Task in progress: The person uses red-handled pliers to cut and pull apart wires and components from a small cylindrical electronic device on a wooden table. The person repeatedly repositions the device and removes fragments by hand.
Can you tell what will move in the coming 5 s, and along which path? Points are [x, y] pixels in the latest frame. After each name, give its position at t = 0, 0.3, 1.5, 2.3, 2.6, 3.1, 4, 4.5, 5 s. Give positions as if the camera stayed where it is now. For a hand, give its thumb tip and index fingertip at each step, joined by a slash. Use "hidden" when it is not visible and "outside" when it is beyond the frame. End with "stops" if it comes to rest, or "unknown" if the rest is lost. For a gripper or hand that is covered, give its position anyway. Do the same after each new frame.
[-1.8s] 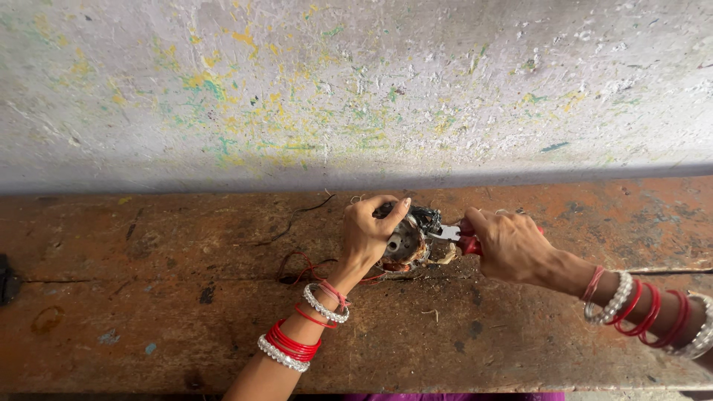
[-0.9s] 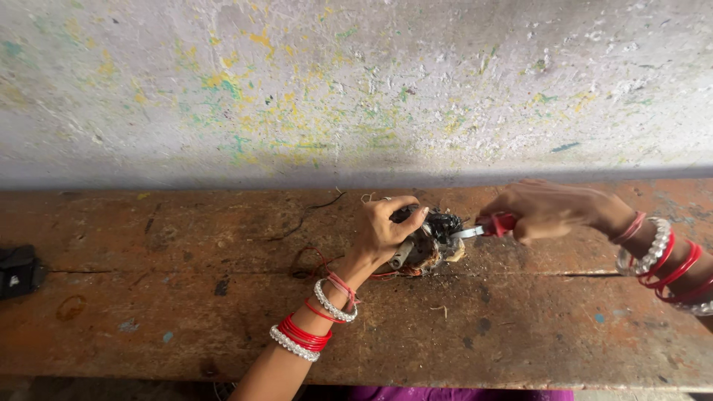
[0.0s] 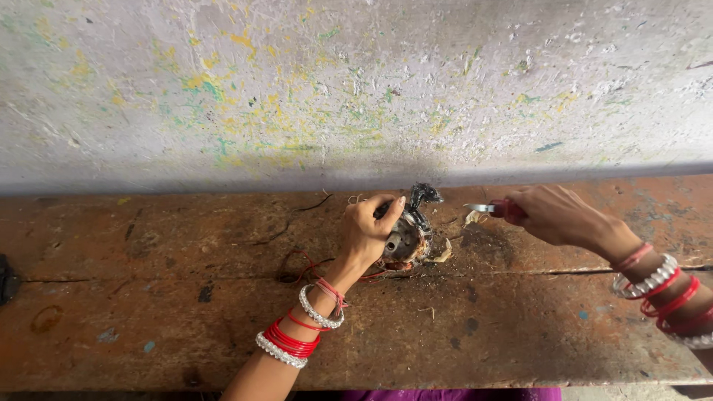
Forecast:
red-handled pliers: [501, 209] [479, 223] [454, 227] [470, 209] [486, 220] [482, 247] [476, 244] stops
left hand: [399, 202]/[396, 205] [400, 200]/[396, 204] [396, 198]/[390, 206] [409, 215]/[404, 208] [401, 203]/[398, 204] [399, 204]/[397, 205] [409, 216]/[404, 208] stops
right hand: [505, 210]/[524, 221] [491, 228]/[487, 200] [472, 231]/[477, 226] [477, 225]/[470, 226] [492, 221]/[500, 222] [490, 256]/[476, 221] [437, 210]/[423, 182] [437, 218]/[424, 189] [454, 204]/[432, 191]

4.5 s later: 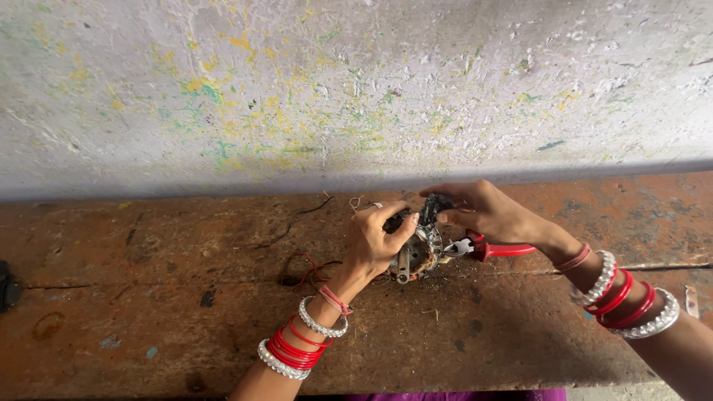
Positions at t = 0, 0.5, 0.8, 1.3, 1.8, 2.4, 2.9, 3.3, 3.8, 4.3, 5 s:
red-handled pliers: [482, 246] [482, 246] [482, 246] [484, 251] [484, 223] [451, 216] [449, 214] [455, 229] [470, 229] [459, 232] [469, 224]
left hand: [416, 218]/[407, 206] [416, 222]/[407, 210] [404, 208]/[403, 214] [401, 206]/[395, 208] [397, 206]/[394, 209] [393, 204]/[393, 207] [393, 204]/[396, 208] [401, 208]/[400, 216] stops
right hand: [440, 221]/[426, 191] [458, 206]/[435, 193] [478, 223]/[454, 161] [505, 255]/[482, 221] [492, 236]/[492, 217] [447, 234]/[445, 187] [464, 215]/[462, 180] [473, 232]/[463, 218] [495, 257]/[455, 234] [470, 255]/[463, 223] [470, 217]/[473, 199]

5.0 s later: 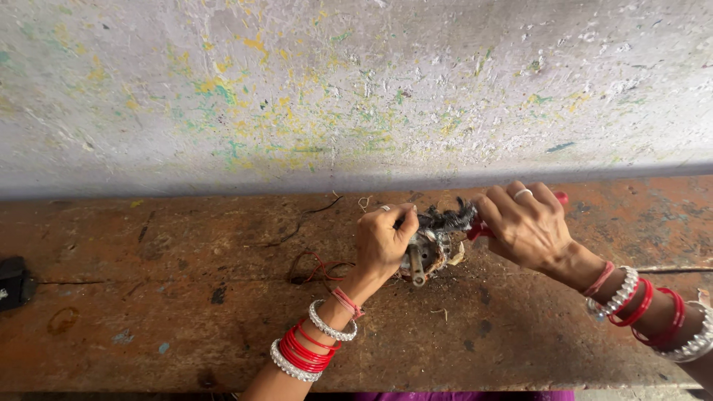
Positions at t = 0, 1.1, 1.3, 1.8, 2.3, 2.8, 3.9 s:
red-handled pliers: [479, 226] [513, 205] [523, 198] [543, 197] [518, 212] [479, 256] [463, 239]
left hand: [414, 211]/[413, 216] [375, 185]/[401, 193] [354, 179]/[389, 184] [431, 232]/[407, 213] [427, 223]/[417, 226] [429, 230]/[411, 221] [424, 231]/[425, 211]
right hand: [481, 219]/[484, 201] [515, 214]/[510, 205] [529, 212]/[516, 201] [536, 205]/[525, 212] [523, 223]/[517, 195] [497, 249]/[479, 228] [472, 234]/[461, 208]

